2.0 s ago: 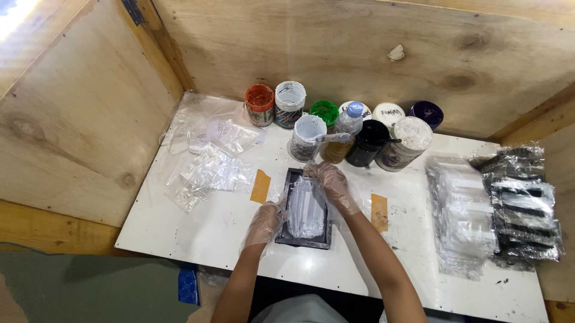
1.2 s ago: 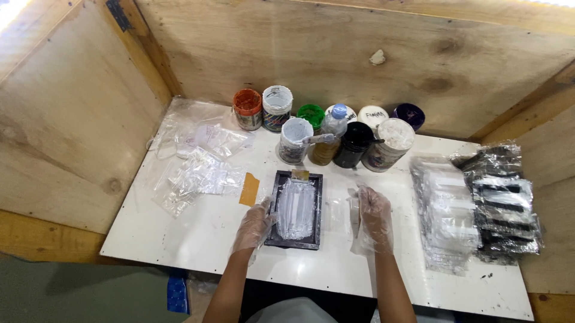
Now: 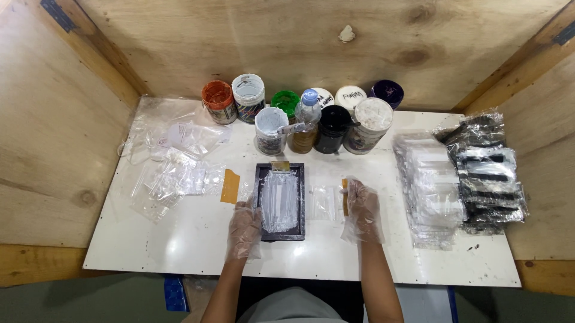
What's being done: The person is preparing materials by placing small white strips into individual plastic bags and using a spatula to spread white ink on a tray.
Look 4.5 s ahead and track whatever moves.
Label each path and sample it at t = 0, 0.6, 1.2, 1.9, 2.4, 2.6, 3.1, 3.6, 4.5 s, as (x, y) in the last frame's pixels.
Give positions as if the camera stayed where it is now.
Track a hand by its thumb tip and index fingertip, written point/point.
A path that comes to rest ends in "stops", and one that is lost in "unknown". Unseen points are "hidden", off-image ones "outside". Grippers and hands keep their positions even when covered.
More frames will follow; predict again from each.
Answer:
black screen-printing frame with white ink: (279, 202) (278, 199) (232, 199) (253, 201) stops
small yellow squeegee: (280, 166) (280, 166) (280, 166) (280, 166) (280, 166) (280, 166) (280, 166) (280, 166) (250, 185)
clear plastic strip with white printed bars: (322, 203) (320, 203) (302, 203) (303, 207) (297, 210) (295, 211) (282, 217) stops
left hand: (260, 210)/(253, 200) (257, 207)/(250, 200) (212, 215)/(207, 207) (231, 209)/(226, 201) (233, 206)/(227, 199) (233, 207)/(228, 201) (234, 208)/(230, 201) (233, 206)/(228, 196) (231, 208)/(227, 194)
right hand: (347, 183)/(340, 190) (345, 185)/(343, 187) (346, 183)/(342, 186) (348, 183)/(345, 187) (348, 182)/(342, 188) (348, 182)/(344, 188) (355, 174)/(354, 177) (273, 166)/(271, 155) (259, 188)/(268, 184)

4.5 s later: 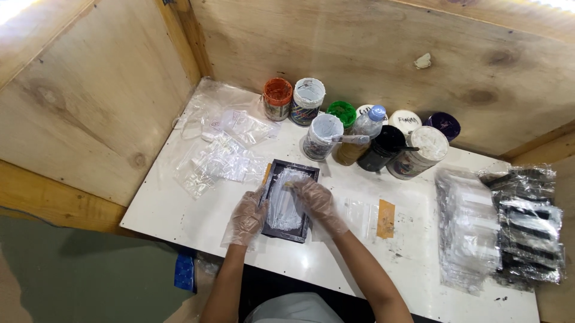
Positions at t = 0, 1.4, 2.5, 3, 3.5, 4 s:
small yellow squeegee: (289, 185) (288, 198) (288, 194) (301, 170) (302, 168) (252, 158)
right hand: (295, 189)/(304, 188) (287, 203)/(289, 209) (289, 196)/(289, 192) (302, 169)/(306, 166) (301, 165)/(305, 164) (321, 173)/(322, 174)

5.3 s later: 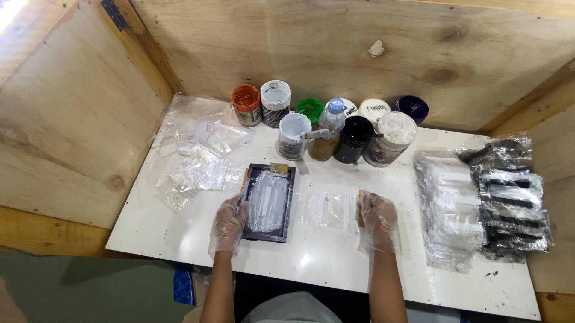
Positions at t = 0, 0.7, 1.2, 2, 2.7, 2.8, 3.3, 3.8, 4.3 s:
black screen-printing frame with white ink: (267, 203) (221, 199) stops
clear plastic strip with white printed bars: (323, 209) (310, 206) (306, 206) (315, 206) (319, 204) (321, 202) (328, 200) (329, 203) (331, 197)
left hand: (247, 202)/(242, 195) (198, 206)/(193, 204) (200, 210)/(193, 207) (183, 214)/(186, 213) (280, 193)/(271, 192) (277, 189)/(276, 190) (275, 179)/(276, 180) (278, 178)/(274, 181) (274, 179)/(273, 185)
right hand: (364, 194)/(365, 204) (361, 194)/(356, 205) (350, 209)/(352, 198) (356, 204)/(351, 202) (376, 191)/(372, 185) (378, 190)/(375, 185) (381, 191)/(380, 187) (383, 189)/(382, 188) (381, 186)/(386, 185)

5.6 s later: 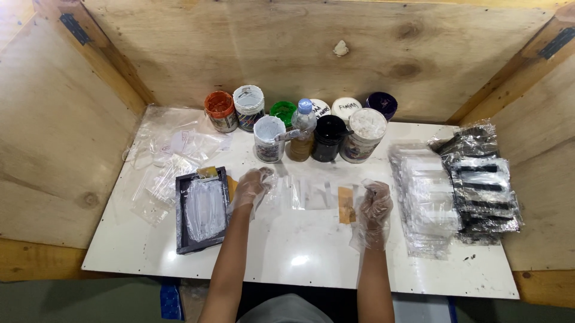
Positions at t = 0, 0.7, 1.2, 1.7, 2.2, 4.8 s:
clear plastic strip with white printed bars: (314, 193) (318, 194) (327, 182) (378, 186) (426, 180) (426, 195)
left hand: (270, 184)/(270, 173) (273, 186)/(271, 180) (282, 179)/(280, 178) (344, 171)/(340, 164) (412, 120)/(409, 121) (424, 150)/(426, 137)
right hand: (368, 187)/(367, 182) (373, 185)/(373, 184) (380, 186)/(378, 185) (443, 199)/(448, 202) (474, 216)/(484, 219) (473, 226)/(489, 220)

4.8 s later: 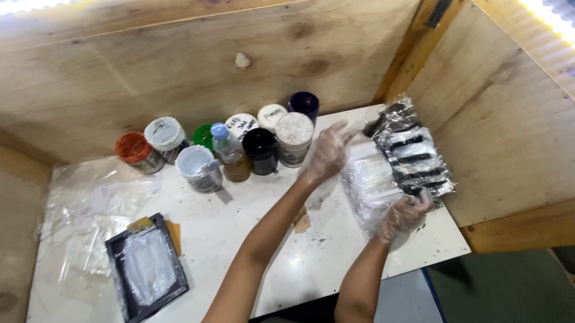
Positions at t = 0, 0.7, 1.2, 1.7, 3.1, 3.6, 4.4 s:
black screen-printing frame with white ink: (147, 268) (150, 270) (192, 253) (274, 233) (294, 222) stops
blank clear plastic strip: hidden hidden hidden (178, 234) (203, 232) (227, 227) (223, 237)
left hand: (349, 142)/(348, 129) (126, 293)/(112, 294) (170, 275)/(164, 275) (259, 253)/(248, 247) (211, 240)/(214, 244) (248, 235)/(240, 229) (177, 245)/(170, 244)
right hand: (410, 199)/(422, 191) (380, 201)/(392, 196) (356, 204)/(360, 209) (352, 197)/(360, 190) (225, 240)/(229, 218) (247, 223)/(257, 200) (263, 218)/(276, 193)

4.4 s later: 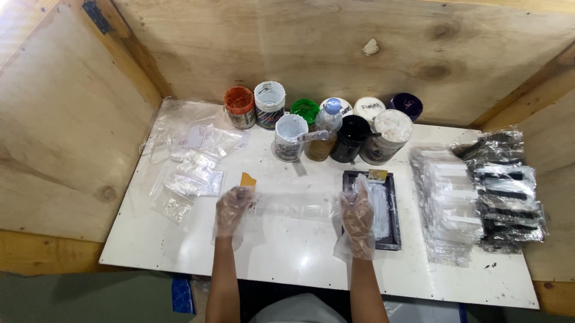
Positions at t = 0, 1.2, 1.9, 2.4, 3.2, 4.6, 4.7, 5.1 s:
black screen-printing frame with white ink: (372, 209) (372, 209) (372, 209) (372, 209) (372, 209) (369, 208) (369, 208) (385, 203)
left hand: (252, 196)/(246, 193) (248, 184)/(245, 177) (251, 186)/(247, 178) (255, 189)/(249, 180) (257, 187)/(249, 179) (313, 200)/(313, 191) (314, 200)/(314, 190) (316, 192)/(318, 188)
right hand: (338, 197)/(356, 178) (338, 201)/(351, 183) (340, 199)/(352, 182) (345, 199)/(358, 182) (354, 198)/(364, 182) (386, 222)/(405, 207) (388, 223)/(405, 209) (403, 216)/(419, 210)

